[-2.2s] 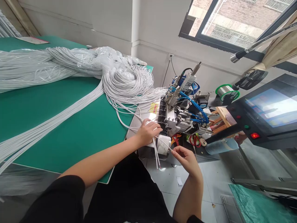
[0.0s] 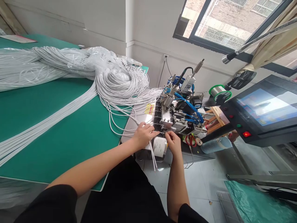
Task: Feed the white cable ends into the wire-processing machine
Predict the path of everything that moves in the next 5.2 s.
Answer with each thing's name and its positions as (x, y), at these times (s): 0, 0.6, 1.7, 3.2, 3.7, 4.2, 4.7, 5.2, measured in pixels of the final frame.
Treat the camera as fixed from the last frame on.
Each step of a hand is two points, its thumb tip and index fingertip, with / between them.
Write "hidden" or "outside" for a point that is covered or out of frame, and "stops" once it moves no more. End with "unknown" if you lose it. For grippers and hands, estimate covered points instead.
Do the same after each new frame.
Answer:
single white cable: (148, 131) (148, 130) (148, 131) (149, 124) stops
single white cable: (148, 139) (149, 138) (148, 138) (147, 132) (146, 134) (148, 134) (150, 135) (150, 135)
single white cable: (149, 144) (149, 142) (149, 141) (147, 137) (147, 137) (148, 138) (150, 140) (151, 141)
left hand: (152, 133)/(159, 132) (153, 131)/(155, 131) (152, 131)/(157, 132) (151, 132)/(154, 129) (150, 131)/(152, 129) (153, 133)/(154, 132) (154, 135)/(157, 135) (157, 139)/(157, 139)

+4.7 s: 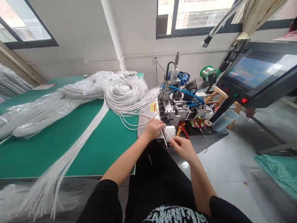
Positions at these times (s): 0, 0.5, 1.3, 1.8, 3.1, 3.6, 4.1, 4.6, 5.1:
single white cable: (159, 126) (159, 126) (160, 123) (159, 124) (157, 122) (157, 123) (158, 124) (157, 119) (157, 119)
right hand: (170, 140)/(171, 145) (179, 125)/(178, 125) (174, 121)/(174, 124) (173, 122)/(174, 125) (180, 125)/(179, 130) (181, 127)/(181, 132) (181, 131)/(181, 136) (167, 142)/(163, 134) (176, 120)/(175, 120)

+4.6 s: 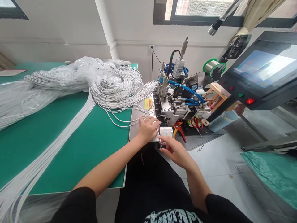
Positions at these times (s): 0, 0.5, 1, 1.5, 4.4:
single white cable: (156, 128) (158, 127) (162, 128) (161, 127) (149, 123)
right hand: (163, 148)/(158, 139) (175, 122)/(173, 121) (172, 121)/(171, 122) (170, 122)/(172, 126) unknown

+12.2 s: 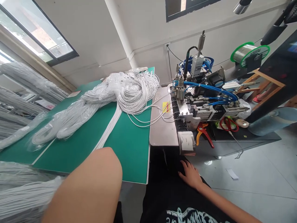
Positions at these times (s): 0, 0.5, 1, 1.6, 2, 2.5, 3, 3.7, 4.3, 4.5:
long bundle of white cables: (108, 132) (108, 132) (103, 138) (100, 142) (99, 143) (98, 145) (96, 150) (111, 143) stops
right hand: (181, 172)/(181, 161) (181, 171)/(181, 161) (180, 168)/(182, 160) (178, 170)/(181, 160) (178, 170)/(181, 160) (178, 173)/(179, 162) (180, 179)/(181, 165) (180, 198)/(180, 176) (197, 191)/(206, 181) (205, 179)/(216, 175)

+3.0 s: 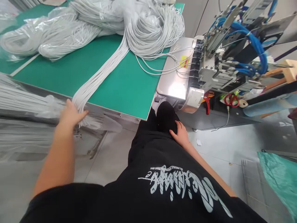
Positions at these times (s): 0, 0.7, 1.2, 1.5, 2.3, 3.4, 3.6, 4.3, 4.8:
long bundle of white cables: (100, 76) (144, 35) (144, 35) (144, 35) (144, 35) (143, 46) (208, 41) (179, 53) (170, 61)
left hand: (93, 109)/(69, 99) (141, 102)/(146, 87) (142, 102)/(144, 91) (141, 102)/(143, 93) (127, 89)/(123, 79) (119, 90)/(116, 95) (151, 110)/(150, 97) (183, 90)/(186, 88) (193, 88)/(199, 83)
right hand: (171, 129)/(175, 121) (169, 138)/(174, 126) (182, 138)/(191, 135) (189, 135)/(199, 134) (191, 132)/(194, 132) (170, 113)/(160, 113) (150, 89)/(142, 95) (187, 89)/(181, 98) (215, 86)/(209, 91)

